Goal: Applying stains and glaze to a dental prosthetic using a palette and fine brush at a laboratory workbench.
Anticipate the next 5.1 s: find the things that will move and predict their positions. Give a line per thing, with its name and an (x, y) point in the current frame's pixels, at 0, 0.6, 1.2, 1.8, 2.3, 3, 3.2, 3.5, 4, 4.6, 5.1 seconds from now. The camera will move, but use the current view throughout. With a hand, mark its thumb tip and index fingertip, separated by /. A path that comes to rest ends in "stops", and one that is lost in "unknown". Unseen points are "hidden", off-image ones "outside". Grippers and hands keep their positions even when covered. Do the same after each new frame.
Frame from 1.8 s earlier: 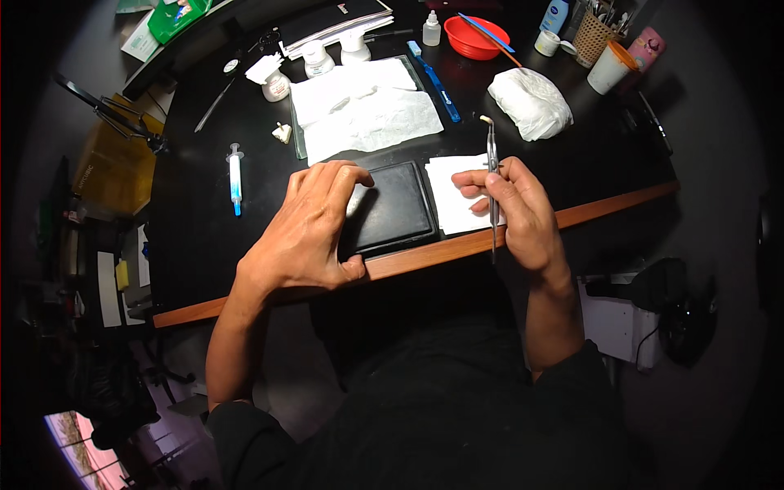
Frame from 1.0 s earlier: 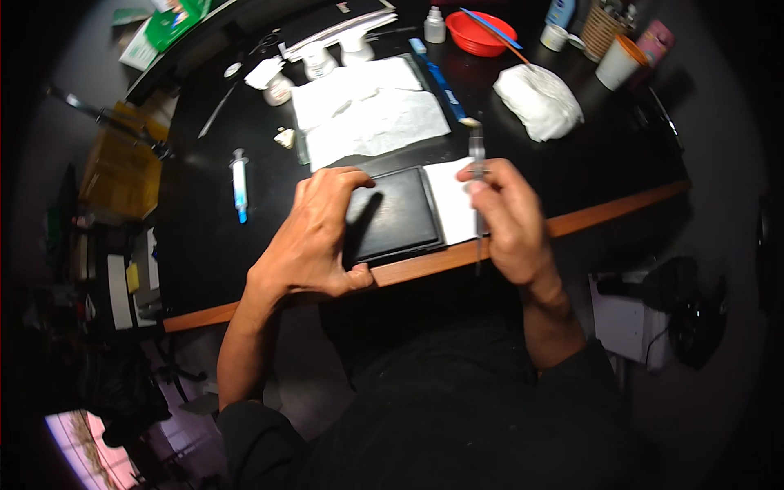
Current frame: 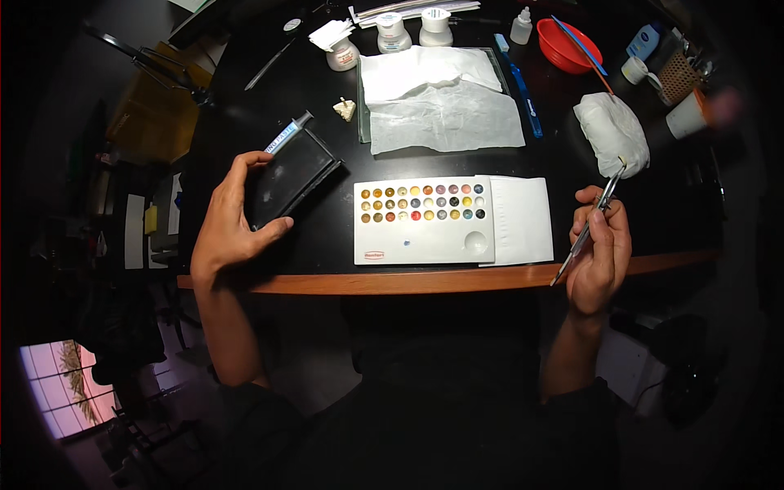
black palette lid: (289, 179) (284, 169) (250, 192) stops
metal tweezers holding a dental crown: (593, 223) (579, 218) (486, 141) (333, 75) (336, 93) (341, 118) (348, 118) (352, 120) (350, 123) (351, 114) (341, 92)
left hand: (286, 223)/(269, 156) (280, 213)/(259, 155) (474, 199)/(489, 166) (351, 108)/(350, 93) (354, 132)/(349, 121) (353, 132)/(347, 115) (358, 132)/(354, 115) (360, 133)/(358, 115) (358, 134)/(357, 117) (358, 124)/(355, 107) (361, 114)/(348, 126)
right hand: (598, 209)/(582, 196) (580, 211)/(573, 211) (473, 173)/(472, 164) unknown

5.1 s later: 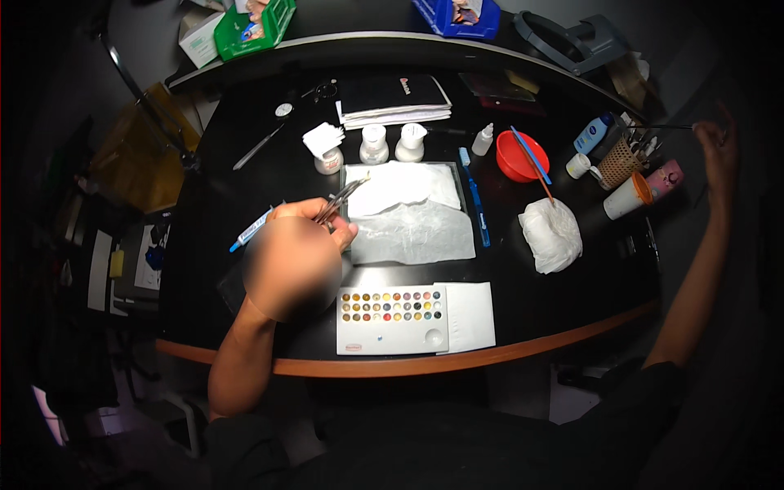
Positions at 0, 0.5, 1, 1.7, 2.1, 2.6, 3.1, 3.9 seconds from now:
black palette lid: (235, 289) (235, 289) (235, 289) (235, 289) (260, 277) (281, 267) (289, 263) (289, 263)
metal tweezers holding a dental crown: (336, 205) (354, 213) (246, 165) (203, 163) (204, 164) (209, 167) (218, 169) (237, 192)
fine brush with blue-grey handle: hidden (478, 148) (447, 225) hidden hidden (407, 227) hidden hidden
thin black brush: (662, 126) (385, 237) (261, 150) (214, 141) (217, 134) (223, 140) (233, 139) (262, 151)
small cream honeycomb firing stand: (330, 214) (330, 214) (330, 214) (278, 260) (292, 268) stops
left hand: (351, 227)/(339, 236) (383, 237)/(384, 228) (274, 178)/(279, 177) (228, 161)/(234, 163) (232, 163)/(235, 171) (237, 167)/(242, 162) (245, 166)/(249, 172) (259, 187)/(261, 180)
right hand: (699, 125)/(714, 104) (420, 178)/(437, 109) (367, 189)/(369, 161) (299, 261)/(278, 229) (310, 283)/(299, 240) (312, 284)/(328, 235) (435, 154)/(439, 125) (409, 107)/(412, 78)

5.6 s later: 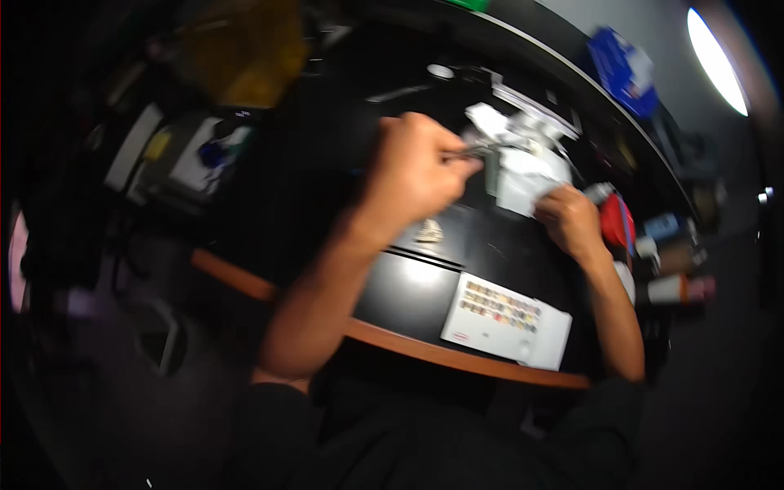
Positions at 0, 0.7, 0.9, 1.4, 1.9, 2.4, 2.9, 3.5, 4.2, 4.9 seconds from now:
black palette lid: (423, 233) (467, 233) (467, 233) (468, 232) (472, 232) (474, 231) (478, 228) (496, 230) (475, 230) (515, 250)
metal tweezers holding a dental crown: (463, 153) (508, 140) (513, 139) (517, 139) (516, 141) (518, 142) (518, 141) (522, 149) (461, 156) (461, 181)
fine brush with blue-grey handle: hidden hidden hidden hidden hidden hidden hidden hidden (540, 247) (584, 267)
thin black brush: hidden hidden hidden hidden hidden hidden hidden hidden (491, 150) (489, 173)
glass slab covered with white tissue: (532, 179) hidden hidden hidden hidden hidden hidden hidden (544, 189) (544, 189)
left hand: (468, 165)/(460, 161) (478, 162)/(469, 158) (480, 144)/(474, 143) (484, 135)/(478, 138) (484, 134)/(479, 138) (486, 135)/(480, 138) (486, 137)/(481, 140) (487, 134)/(479, 147) (468, 166)/(460, 162) (464, 193)/(459, 189)
right hand: (548, 212)/(543, 214) (484, 274)/(493, 194) (481, 274)/(493, 197) (477, 277)/(492, 203) (483, 271)/(498, 199) (483, 262)/(499, 190) (491, 254)/(508, 182) (508, 259)/(526, 189) (509, 275)/(533, 228) (556, 284)/(574, 250)

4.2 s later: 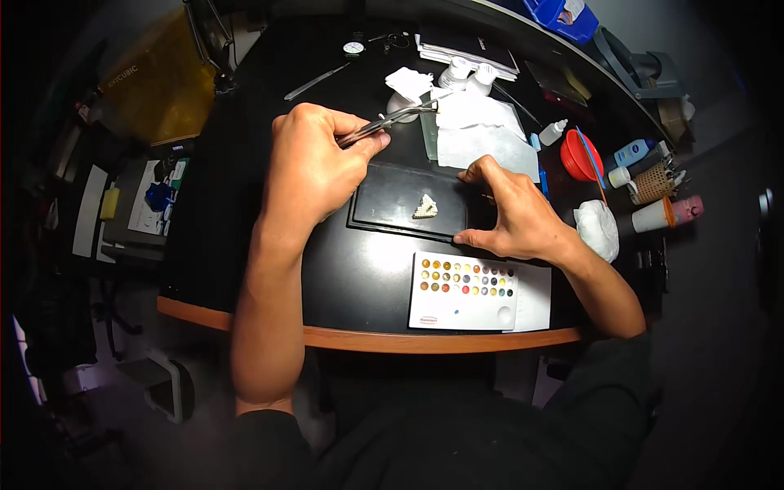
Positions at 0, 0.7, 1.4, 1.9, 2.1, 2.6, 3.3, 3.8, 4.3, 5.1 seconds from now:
black palette lid: (409, 202) (450, 210) (452, 209) (450, 207) (451, 210) (451, 205) (454, 207) stops
metal tweezers holding a dental crown: (368, 130) (379, 155) (386, 174) (391, 166) (392, 170) (393, 171) (395, 172) (406, 182) (409, 180) (416, 164)
fine brush with blue-grey handle: (489, 198) (544, 207) (572, 249) (561, 308) (559, 311) (573, 292) (570, 283) (578, 294) (574, 296) (507, 231)
thin black brush: (398, 113) (406, 138) (412, 161) (414, 161) (409, 171) (411, 176) (410, 180) (420, 198) (424, 197) hidden
left hand: (378, 139)/(369, 137) (386, 167)/(379, 164) (396, 202)/(384, 193) (405, 208)/(387, 186) (404, 211)/(386, 188) (403, 210)/(386, 189) (403, 210)/(387, 189) (416, 223)/(391, 200) (416, 221)/(397, 197) (436, 188)/(402, 180)
right hand: (463, 238)/(475, 181) (517, 233)/(528, 192) (566, 261)/(571, 221) (564, 286)/(553, 274) (554, 291)/(549, 278) (540, 284)/(537, 277) (530, 280)/(529, 280) (549, 289)/(544, 287) (551, 273)/(552, 267) (520, 219)/(502, 206)

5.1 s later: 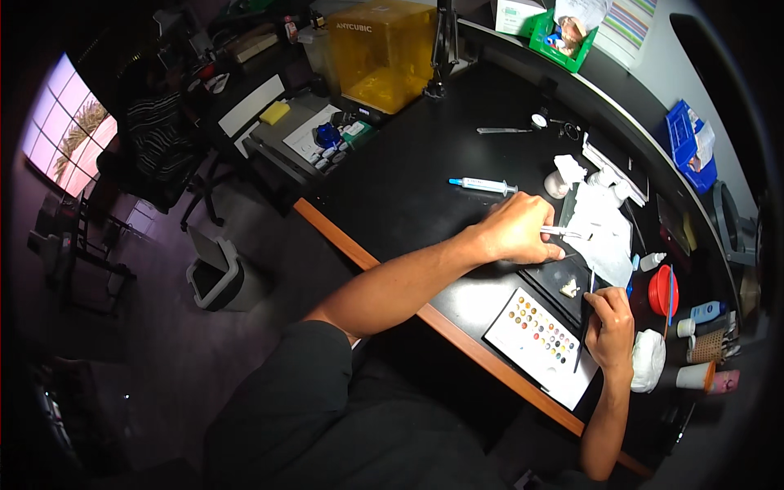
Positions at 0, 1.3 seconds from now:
black palette lid: (557, 282) (575, 298)
fine brush with blue-grey handle: (586, 318) (597, 334)
left hand: (556, 255)/(537, 236) (573, 258)/(570, 253)
right hand: (599, 315)/(592, 296) (604, 322)/(598, 317)

